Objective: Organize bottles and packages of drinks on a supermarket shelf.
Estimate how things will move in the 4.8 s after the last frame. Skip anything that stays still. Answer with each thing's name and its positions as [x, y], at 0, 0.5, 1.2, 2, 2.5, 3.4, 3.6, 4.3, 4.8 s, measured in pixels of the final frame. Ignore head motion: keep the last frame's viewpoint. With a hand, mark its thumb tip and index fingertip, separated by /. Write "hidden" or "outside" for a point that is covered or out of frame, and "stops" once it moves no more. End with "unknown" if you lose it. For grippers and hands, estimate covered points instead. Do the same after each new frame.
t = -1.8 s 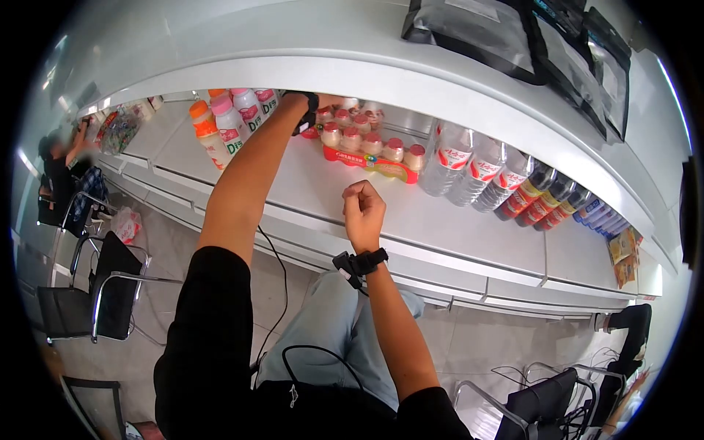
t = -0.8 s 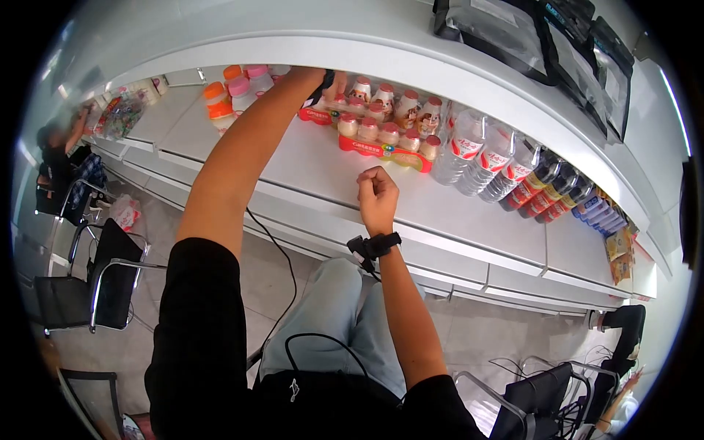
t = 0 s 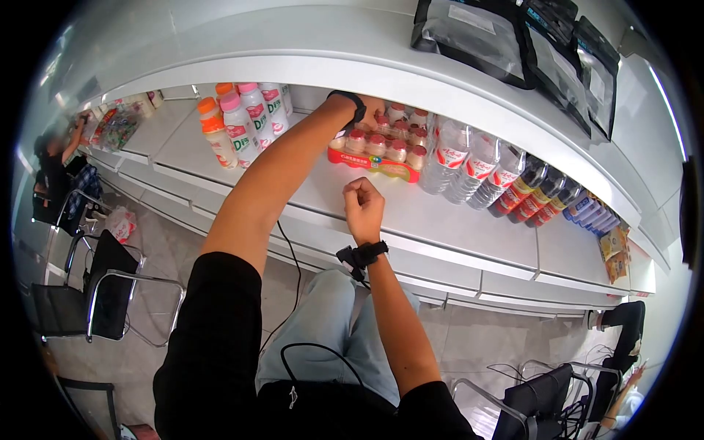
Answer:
pink-capped AD milk bottle: [239, 130] [239, 130] [239, 130] [250, 130] [300, 113] [319, 102] [322, 100] [304, 101] [304, 101]
left hand: [377, 126]/[377, 117] [354, 151]/[360, 134] [266, 160]/[254, 125] [260, 159]/[235, 140] [299, 147]/[293, 126] [310, 132]/[314, 118] [316, 131]/[321, 118] [273, 142]/[259, 116] [277, 135]/[256, 120]
right hand: [348, 187]/[348, 193] [347, 188]/[346, 195] [345, 188]/[343, 192] [340, 189]/[338, 193] [300, 163]/[303, 153] [309, 153]/[312, 135] [309, 151]/[313, 134] [314, 153]/[312, 138] [311, 154]/[309, 141]

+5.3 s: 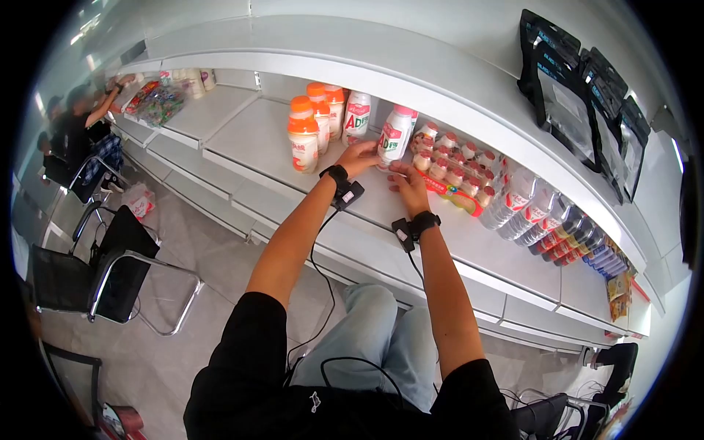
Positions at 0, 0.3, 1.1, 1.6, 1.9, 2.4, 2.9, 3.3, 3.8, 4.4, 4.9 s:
pink-capped AD milk bottle: [395, 135] [399, 131] [407, 112] stops
pink-capped AD milk bottle: [356, 117] [356, 117] [355, 114] [365, 118] [382, 140] [395, 141] [395, 144] [395, 146] [401, 135] stops
pink-capped AD milk bottle: hidden hidden hidden [354, 107] [354, 107] [354, 107] [354, 107] [360, 106] [366, 104] [368, 153] [374, 153]
left hand: [384, 161]/[385, 146] [391, 155]/[383, 141] [363, 142]/[341, 121] [370, 142]/[353, 126] [377, 172]/[369, 147] [390, 171]/[385, 147] [373, 141]/[359, 124] [376, 93]/[369, 78] [373, 106]/[362, 90] [363, 169]/[350, 143] [364, 183]/[361, 164]
right hand: [395, 176]/[394, 165] [393, 177]/[398, 159] [391, 183]/[389, 171] [393, 180]/[391, 173] [392, 180]/[391, 172] [399, 177]/[399, 173] [399, 176]/[396, 178] [400, 174]/[397, 177] [403, 174]/[397, 178] [391, 181]/[388, 180] [380, 190]/[385, 178]

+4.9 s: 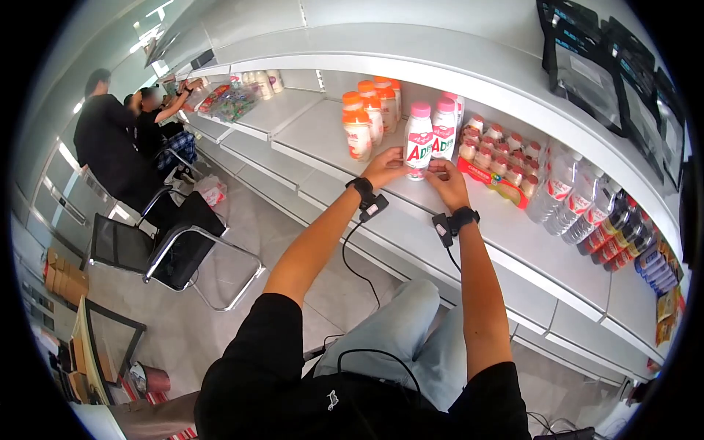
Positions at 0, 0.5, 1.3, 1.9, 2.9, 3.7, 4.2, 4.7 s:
pink-capped AD milk bottle: [418, 141] [426, 146] stops
orange-capped drink bottle: [356, 126] [356, 126] [356, 126] [356, 126] [394, 124] [425, 110] [415, 107] [415, 107]
left hand: [410, 168]/[408, 152] [415, 173]/[419, 159] [418, 174]/[422, 161] [355, 152]/[335, 136] [395, 155]/[390, 134] [429, 127]/[418, 116] [386, 146]/[391, 141] [371, 134]/[365, 118]
right hand: [425, 175]/[430, 165] [424, 172]/[439, 160] [441, 169]/[444, 159] [452, 164]/[451, 167] [385, 171]/[396, 151] [379, 162]/[398, 144] [380, 161]/[397, 145] [379, 165]/[389, 150]

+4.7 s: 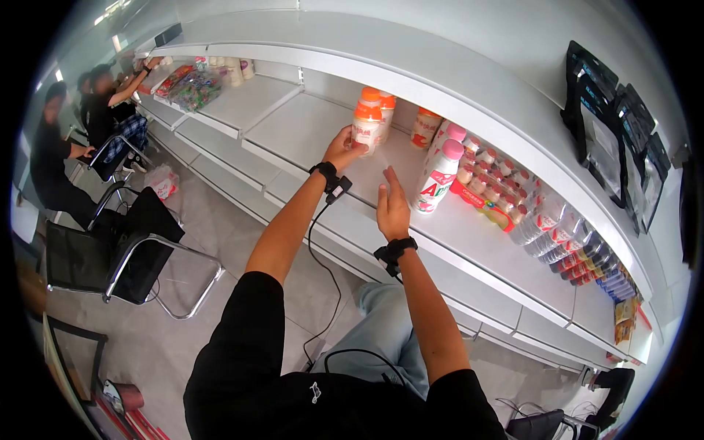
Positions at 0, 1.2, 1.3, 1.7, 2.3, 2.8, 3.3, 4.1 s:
orange-capped drink bottle: [366, 122] [432, 127] stops
orange-capped drink bottle: [385, 112] [385, 112] [385, 112] [378, 118] [406, 146] [427, 137] stops
orange-capped drink bottle: [388, 107] [388, 107] [388, 107] [388, 107] [388, 107] [388, 107] [379, 117] [394, 161]
left hand: [367, 147]/[359, 126] [409, 152]/[401, 134] [393, 138]/[386, 117] [383, 133]/[373, 115] [388, 168]/[395, 151] [392, 153]/[386, 137] [389, 120]/[379, 107] [386, 189]/[385, 165]
right hand: [382, 188]/[391, 170] [393, 186]/[394, 177] [393, 187]/[395, 176] [388, 188]/[390, 175] [386, 188]/[392, 170] [391, 187]/[400, 170] [381, 193]/[381, 188] [392, 215]/[387, 216]

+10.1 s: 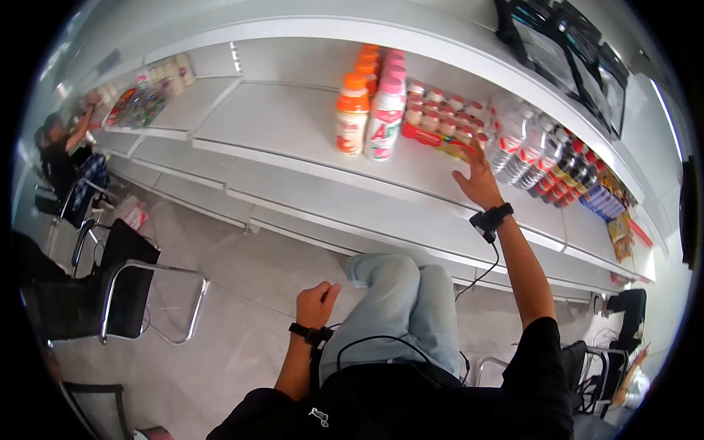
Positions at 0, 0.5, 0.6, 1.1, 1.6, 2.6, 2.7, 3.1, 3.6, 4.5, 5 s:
red-wrapped yogurt drink multipack: [442, 132] [442, 132] [442, 132] [439, 138] [443, 159] [518, 182] stops
red-wrapped yogurt drink multipack: [445, 112] [445, 112] [445, 112] [445, 112] [445, 112] [445, 112] [445, 112] [445, 112] [443, 123] [477, 210] [570, 227]
left hand: [338, 286]/[328, 298] [338, 286]/[328, 301] [338, 287]/[328, 301] [339, 288]/[330, 303] [346, 292]/[334, 306] [358, 298]/[344, 309] [359, 299]/[346, 310] [358, 297]/[345, 308] [342, 291]/[331, 305] [350, 296]/[339, 309] [359, 299]/[344, 311]
right hand: [457, 172]/[464, 146] [460, 151]/[468, 125] [455, 146]/[461, 119] [445, 143]/[446, 123] [448, 167]/[448, 149] [524, 194]/[530, 172] [524, 195]/[531, 173] [473, 173]/[479, 145] [434, 132]/[436, 110] [493, 233]/[495, 199] [574, 244]/[580, 222]

